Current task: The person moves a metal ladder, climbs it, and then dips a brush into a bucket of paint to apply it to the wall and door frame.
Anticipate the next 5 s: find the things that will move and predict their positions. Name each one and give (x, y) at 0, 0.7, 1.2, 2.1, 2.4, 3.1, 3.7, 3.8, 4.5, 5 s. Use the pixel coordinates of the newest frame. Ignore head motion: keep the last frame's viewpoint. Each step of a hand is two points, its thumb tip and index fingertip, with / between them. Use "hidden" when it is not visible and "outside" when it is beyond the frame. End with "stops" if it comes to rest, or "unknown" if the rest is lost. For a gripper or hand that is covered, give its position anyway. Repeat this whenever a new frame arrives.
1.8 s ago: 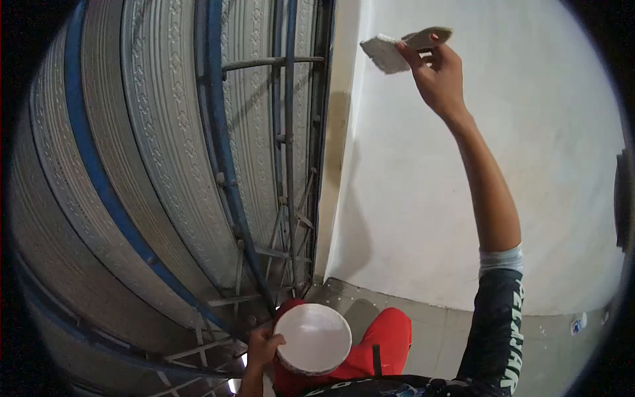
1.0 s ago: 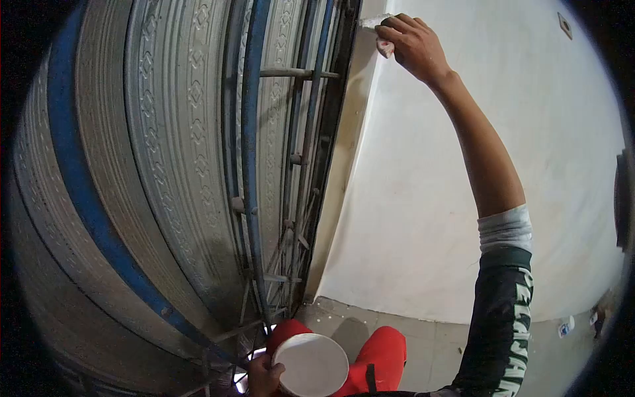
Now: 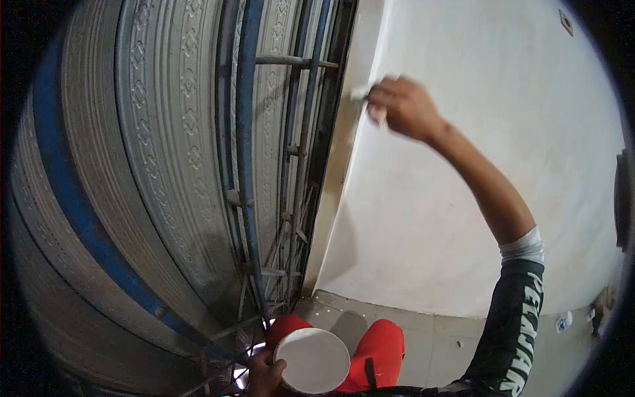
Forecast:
wooden-handled paint brush: (368, 101) (354, 148) (369, 85) (366, 61) (340, 177) (356, 143) (356, 172) (367, 140) (346, 212) (360, 178)
right hand: (382, 103)/(372, 99) (367, 151)/(356, 145) (374, 92)/(369, 85) (378, 61)/(372, 58) (350, 183)/(344, 178) (359, 155)/(357, 148) (361, 178)/(360, 173) (369, 146)/(370, 142) (355, 217)/(351, 210) (359, 190)/(361, 183)

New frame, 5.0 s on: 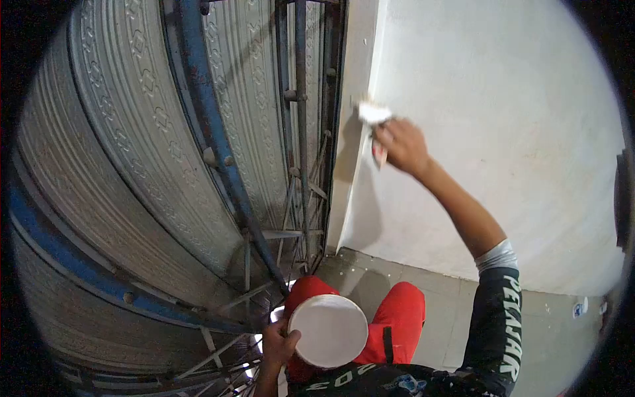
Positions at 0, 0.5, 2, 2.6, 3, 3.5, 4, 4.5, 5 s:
wooden-handled paint brush: (377, 125) (368, 147) (344, 182) (398, 170) (399, 165) (369, 109) (348, 151) (364, 108) (365, 97)
right hand: (377, 138)/(379, 131) (375, 151)/(370, 146) (353, 187)/(346, 180) (397, 171)/(398, 173) (402, 163)/(402, 158) (376, 115)/(374, 108) (357, 157)/(351, 149) (365, 125)/(358, 114) (374, 103)/(372, 97)

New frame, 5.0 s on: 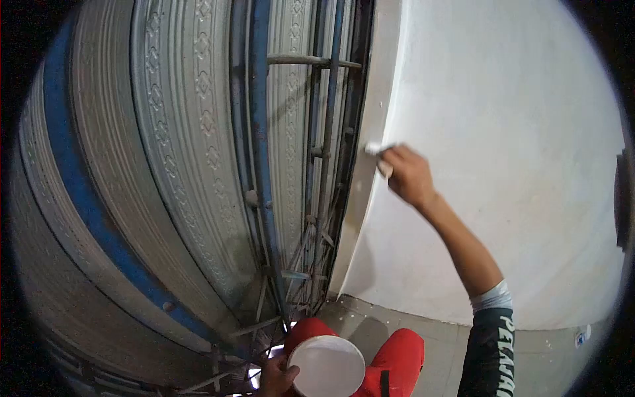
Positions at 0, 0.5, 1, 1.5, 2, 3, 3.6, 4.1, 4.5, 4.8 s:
wooden-handled paint brush: (379, 157) (367, 201) (385, 103) (353, 230) (384, 163) (371, 195) (360, 233) (353, 262) (347, 274) (368, 225)
right hand: (386, 162)/(385, 158) (366, 214)/(362, 207) (395, 108)/(390, 101) (357, 240)/(352, 233) (379, 176)/(381, 165) (368, 207)/(368, 198) (362, 243)/(361, 233) (352, 269)/(352, 265) (351, 277)/(348, 268) (363, 233)/(366, 225)

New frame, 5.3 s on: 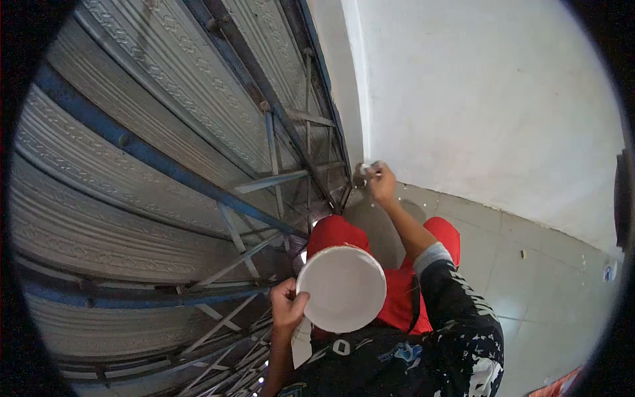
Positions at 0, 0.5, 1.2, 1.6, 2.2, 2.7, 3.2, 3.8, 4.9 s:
wooden-handled paint brush: (367, 173) (435, 187) (464, 254) (459, 258) (396, 222) (378, 213) (375, 249) stops
small white paint bucket: (341, 289) (363, 280) (394, 238) (378, 250) stops
left hand: (303, 290)/(303, 293) (325, 277)/(318, 284) (375, 233)/(367, 237) (357, 252)/(351, 251) (430, 310)/(428, 302) (371, 297)/(366, 288) (373, 303)/(365, 294) (370, 298)/(361, 290) (368, 298)/(362, 288)
right hand: (367, 170)/(372, 164) (448, 186)/(445, 188) (482, 259)/(477, 256) (484, 268)/(477, 267) (401, 223)/(412, 216) (376, 211)/(385, 209) (378, 250)/(375, 247) (379, 253)/(376, 249) (371, 257)/(370, 252)

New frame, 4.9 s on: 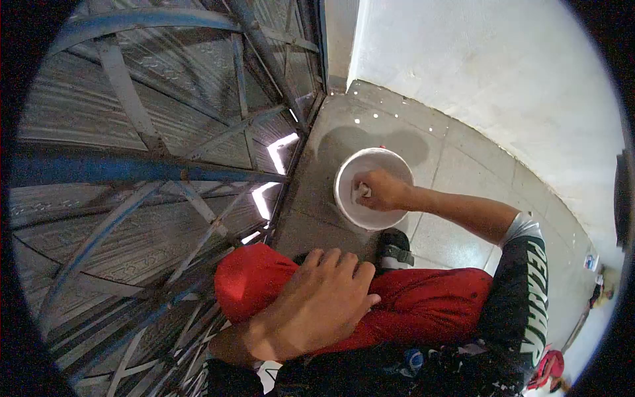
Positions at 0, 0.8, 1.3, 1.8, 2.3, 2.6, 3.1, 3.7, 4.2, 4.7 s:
wooden-handled paint brush: (362, 190) (378, 180) (400, 162) (401, 162) (398, 157) (396, 155) (393, 159) (394, 155) (396, 153) (385, 160)
right hand: (361, 197)/(359, 188) (379, 183)/(383, 179) (407, 145)/(413, 154) (408, 145)/(414, 154) (397, 152)/(403, 150) (395, 157)/(400, 151) (393, 161)/(399, 158) (391, 159)/(396, 154) (395, 156)/(401, 151) (379, 158)/(383, 153)

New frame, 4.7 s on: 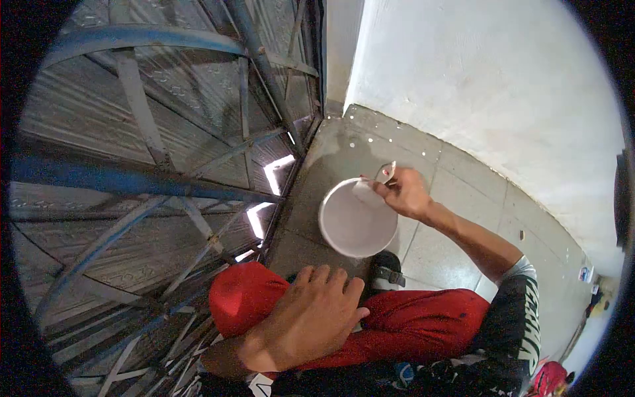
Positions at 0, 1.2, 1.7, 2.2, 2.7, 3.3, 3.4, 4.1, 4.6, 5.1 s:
wooden-handled paint brush: (377, 185) (394, 59) (348, 66) (340, 64) (342, 74) (355, 13) (354, 32) (351, 13) (336, 86) outside
right hand: (371, 182)/(376, 178) (408, 49)/(405, 60) (348, 72)/(352, 62) (346, 69)/(349, 61) (347, 80)/(349, 73) (364, 27)/(363, 16) (359, 43)/(362, 34) (370, 28)/(363, 10) (346, 93)/(345, 85) outside

